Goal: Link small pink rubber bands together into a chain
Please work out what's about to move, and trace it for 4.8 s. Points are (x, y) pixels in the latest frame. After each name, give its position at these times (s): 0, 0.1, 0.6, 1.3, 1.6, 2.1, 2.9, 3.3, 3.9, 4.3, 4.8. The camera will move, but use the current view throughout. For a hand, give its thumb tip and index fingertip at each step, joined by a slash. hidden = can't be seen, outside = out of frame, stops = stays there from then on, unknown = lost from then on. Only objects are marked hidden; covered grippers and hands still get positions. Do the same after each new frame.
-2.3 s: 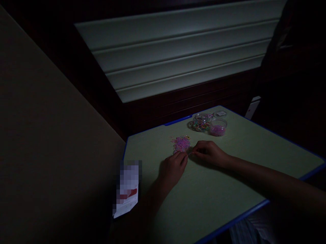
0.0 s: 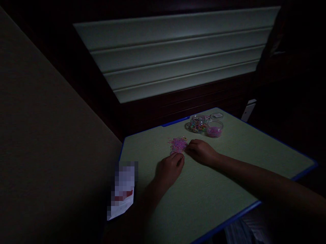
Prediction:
small pink rubber band: hidden hidden hidden (187, 146) (190, 145) (187, 152) stops
left hand: (183, 159)/(184, 159) (183, 159)/(184, 160) (182, 159)/(183, 159) (182, 159)/(184, 159) (182, 159)/(184, 159) (183, 157)/(183, 153) (183, 159)/(185, 157) (183, 158)/(185, 157) stops
right hand: (188, 151)/(189, 152) (188, 151)/(188, 152) (188, 152)/(190, 151) (190, 149)/(189, 149) (195, 147)/(193, 147) (192, 152)/(191, 154) stops

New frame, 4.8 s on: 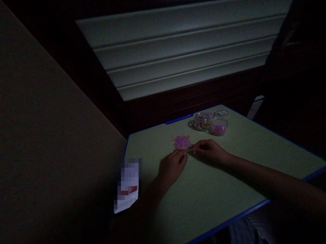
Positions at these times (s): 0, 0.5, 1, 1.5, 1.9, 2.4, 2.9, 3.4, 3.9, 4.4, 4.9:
small pink rubber band: (190, 150) (190, 151) (190, 151) (190, 151) (190, 152) (218, 122) hidden hidden hidden hidden hidden
right hand: (195, 150)/(193, 151) (195, 153)/(193, 153) (194, 153)/(193, 153) (194, 152)/(192, 153) (195, 151)/(193, 153) (220, 124)/(218, 123) (215, 127)/(212, 126) (195, 146)/(196, 147) (195, 144)/(196, 146) (196, 147)/(194, 147) (195, 151)/(191, 151)

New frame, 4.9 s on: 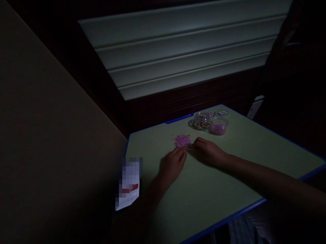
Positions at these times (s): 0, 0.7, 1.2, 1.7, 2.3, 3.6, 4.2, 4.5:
left hand: (186, 154)/(188, 147) (185, 154)/(187, 153) (186, 154)/(187, 154) (187, 156)/(189, 154) (187, 157)/(190, 154) (187, 155)/(188, 154) (186, 154)/(188, 149) (187, 154)/(189, 152)
right hand: (195, 150)/(191, 150) (195, 151)/(192, 152) (195, 151)/(192, 151) (194, 146)/(198, 155) (194, 151)/(193, 155) (197, 150)/(194, 149) stops

